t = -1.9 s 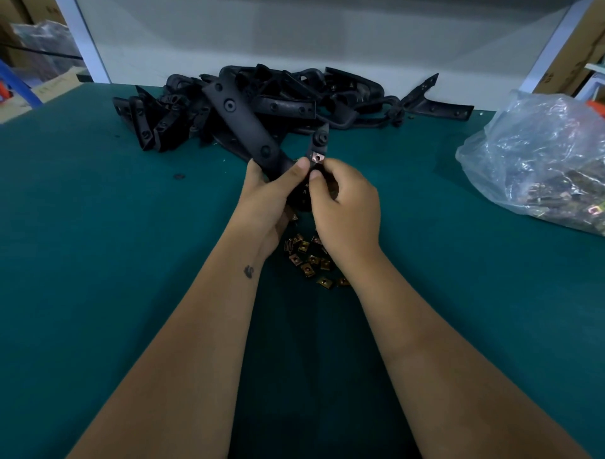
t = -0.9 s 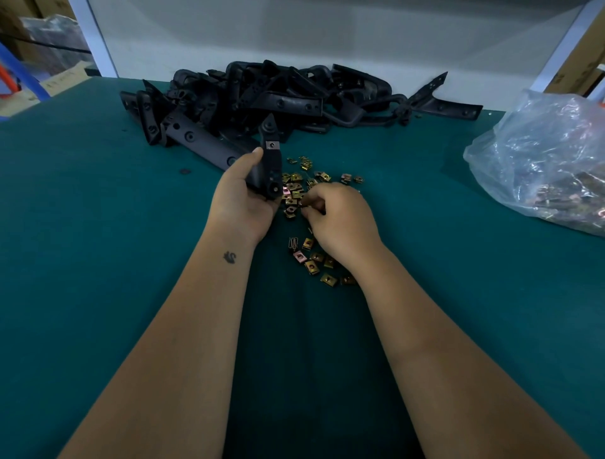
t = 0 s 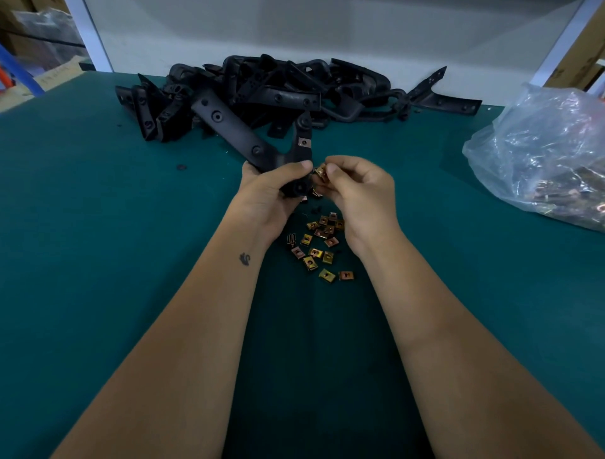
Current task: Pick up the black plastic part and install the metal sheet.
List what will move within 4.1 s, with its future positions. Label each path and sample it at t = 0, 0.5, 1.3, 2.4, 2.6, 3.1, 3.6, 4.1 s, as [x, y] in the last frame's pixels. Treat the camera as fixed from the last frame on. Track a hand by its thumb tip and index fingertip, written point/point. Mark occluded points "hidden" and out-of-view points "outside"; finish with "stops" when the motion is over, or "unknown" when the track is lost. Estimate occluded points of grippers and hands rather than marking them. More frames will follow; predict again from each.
black plastic bracket: [259, 150] [247, 149] [252, 144] [263, 141] [268, 140] [271, 140] [273, 140] [267, 147]
small brass metal clip: [304, 143] [293, 141] [297, 135] [310, 137] [313, 133] [316, 135] stops
small brass metal clip: [321, 171] [308, 170] [312, 167] [311, 171] [317, 169] [320, 169] [321, 167] [326, 168]
left hand: [310, 165]/[282, 152] [300, 169]/[267, 153] [296, 160]/[273, 148] [306, 160]/[287, 137] [313, 159]/[291, 136] [316, 165]/[295, 142] [317, 159]/[301, 146] [304, 167]/[299, 157]
right hand: [327, 170]/[325, 162] [307, 177]/[310, 164] [315, 173]/[316, 166] [310, 174]/[318, 158] [316, 169]/[325, 153] [317, 172]/[327, 155] [318, 170]/[329, 155] [307, 166]/[309, 175]

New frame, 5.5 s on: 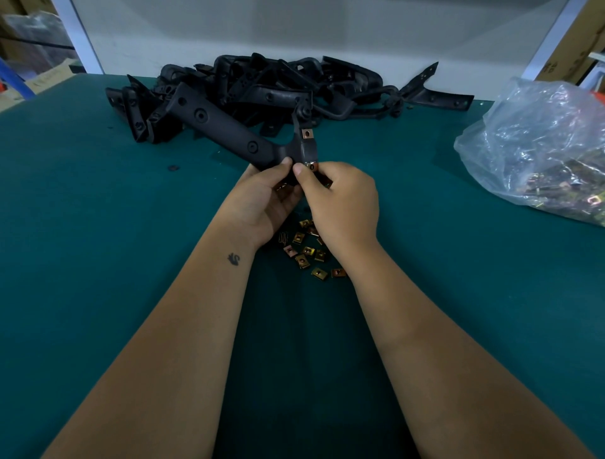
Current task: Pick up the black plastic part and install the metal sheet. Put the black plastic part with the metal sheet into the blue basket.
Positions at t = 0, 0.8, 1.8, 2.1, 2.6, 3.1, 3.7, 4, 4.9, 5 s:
black plastic bracket: [257, 148] [276, 152] outside hidden hidden hidden hidden hidden hidden hidden
black plastic bracket: hidden hidden hidden hidden hidden [281, 151] [248, 138] [238, 134] [255, 157] [258, 160]
small brass metal clip: [307, 134] [329, 134] hidden hidden hidden hidden hidden hidden hidden hidden
small brass metal clip: [312, 167] [336, 167] hidden hidden hidden hidden hidden hidden hidden hidden
left hand: [293, 164]/[290, 158] [277, 156]/[281, 156] outside outside outside [440, 226]/[491, 241] [272, 153]/[273, 130] [273, 146]/[274, 151] [255, 181]/[228, 161] [248, 180]/[239, 170]
right hand: [299, 160]/[309, 192] [328, 164]/[335, 193] unknown

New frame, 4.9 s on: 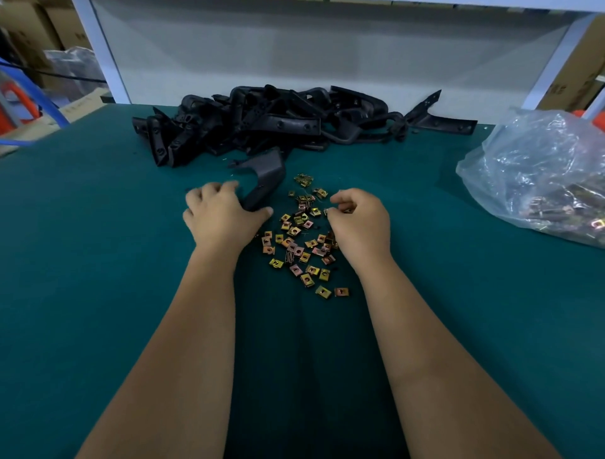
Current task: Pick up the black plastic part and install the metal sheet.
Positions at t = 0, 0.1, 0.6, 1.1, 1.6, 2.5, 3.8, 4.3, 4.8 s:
black plastic bracket: [265, 182] [268, 184] [312, 195] [258, 172] [245, 178] [255, 177] [282, 171] [285, 169] [219, 169]
small brass metal clip: hidden hidden hidden hidden hidden [327, 190] [332, 178] [329, 177] [260, 156]
left hand: [264, 203]/[240, 184] [258, 202]/[249, 193] [266, 197]/[286, 186] [268, 169]/[270, 155] [259, 179]/[263, 168] [278, 184]/[272, 174] [320, 189]/[302, 161] [326, 193]/[307, 161] [258, 171]/[240, 164]
right hand: [332, 208]/[328, 197] [334, 204]/[329, 197] [344, 169]/[349, 170] [297, 188]/[305, 165] [314, 228]/[285, 215] [325, 198]/[322, 188] [335, 183]/[333, 185] [332, 181]/[333, 188] [317, 213]/[311, 214]

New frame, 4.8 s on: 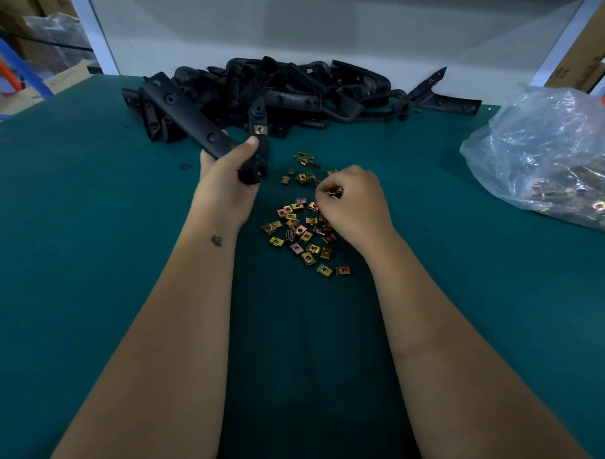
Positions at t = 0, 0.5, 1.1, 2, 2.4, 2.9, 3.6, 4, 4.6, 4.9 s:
black plastic bracket: [217, 142] [251, 148] [250, 148] [267, 141] [270, 141] [266, 142] [272, 142] [278, 139] [286, 138] [269, 132]
small brass metal clip: [260, 130] [295, 146] [295, 144] [310, 133] [314, 133] [309, 132] [316, 134] [325, 132] [332, 134] [314, 117]
small brass metal clip: hidden [299, 204] [305, 205] [320, 164] [320, 164] [319, 163] [319, 166] [325, 167] [324, 166] [314, 153]
left hand: [258, 146]/[239, 138] [287, 155]/[268, 142] [287, 156]/[269, 149] [294, 165]/[286, 139] [298, 165]/[292, 140] [295, 164]/[287, 144] [300, 166]/[294, 142] [310, 162]/[299, 129] [319, 166]/[304, 131] [305, 157]/[293, 134]
right hand: [318, 191]/[312, 192] [303, 200]/[304, 197] [302, 204]/[302, 198] [322, 167]/[331, 150] [324, 161]/[326, 147] [323, 163]/[326, 149] [316, 168]/[333, 143] [321, 167]/[339, 145] [320, 169]/[332, 144] [332, 153]/[325, 155]

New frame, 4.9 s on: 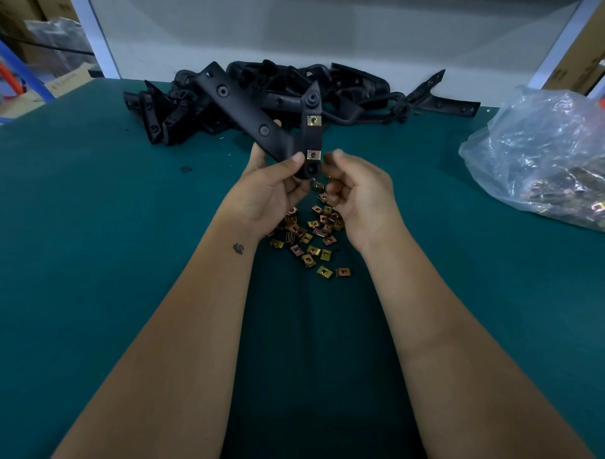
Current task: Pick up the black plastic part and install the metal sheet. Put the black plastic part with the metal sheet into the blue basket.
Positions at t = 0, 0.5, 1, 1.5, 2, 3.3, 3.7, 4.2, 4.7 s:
black plastic bracket: [269, 135] [363, 135] outside outside outside hidden hidden hidden hidden
small brass metal clip: [314, 120] [423, 151] hidden hidden outside hidden hidden hidden hidden
small brass metal clip: [314, 155] hidden hidden hidden outside hidden hidden hidden hidden
pile of black plastic parts: [271, 97] [271, 97] [271, 97] [271, 97] [271, 97] [271, 97] [271, 97] [258, 92] [255, 106]
left hand: [305, 159]/[292, 137] [376, 167]/[380, 131] outside outside outside [250, 184]/[267, 179] [261, 155]/[276, 150] [225, 150]/[234, 140] [223, 142]/[223, 128]
right hand: [332, 156]/[325, 157] [377, 167]/[374, 160] outside outside outside [356, 180]/[349, 168] [345, 148]/[344, 135] [238, 49]/[254, 34] [280, 55]/[282, 71]

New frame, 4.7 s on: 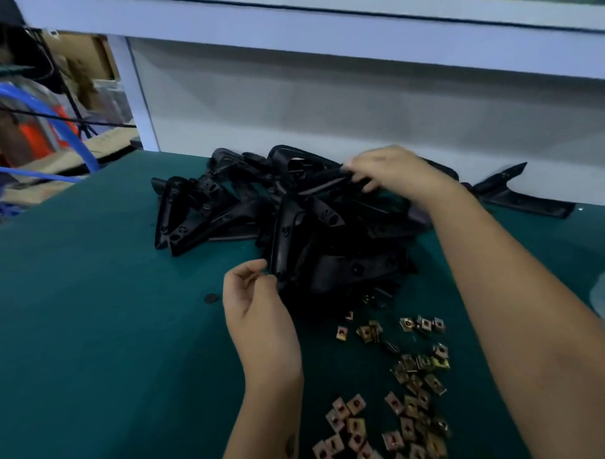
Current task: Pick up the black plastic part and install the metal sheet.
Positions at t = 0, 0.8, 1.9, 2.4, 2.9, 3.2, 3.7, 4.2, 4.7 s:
black plastic bracket: hidden hidden [321, 291] [319, 290] [323, 298] [327, 299] [337, 311] [360, 303] [367, 307]
small brass metal clip: hidden hidden hidden [416, 343] [424, 329] [417, 338] [423, 331] [414, 336] [411, 338]
pile of black plastic parts: [307, 222] [334, 249] [380, 334] stops
left hand: [262, 274]/[266, 261] [299, 278]/[297, 257] [335, 303]/[338, 295] [330, 303]/[338, 290] [349, 314]/[353, 305] [342, 314]/[352, 302] [370, 319]/[361, 314] [397, 350]/[416, 350] [409, 345]/[419, 345]
right hand: [342, 160]/[340, 172] [435, 247]/[428, 228] [442, 345]/[438, 338] [416, 339]/[417, 341] [423, 339]/[426, 330] [424, 337]/[422, 333] [421, 341]/[422, 329] [419, 341]/[418, 334] [413, 340]/[417, 345]

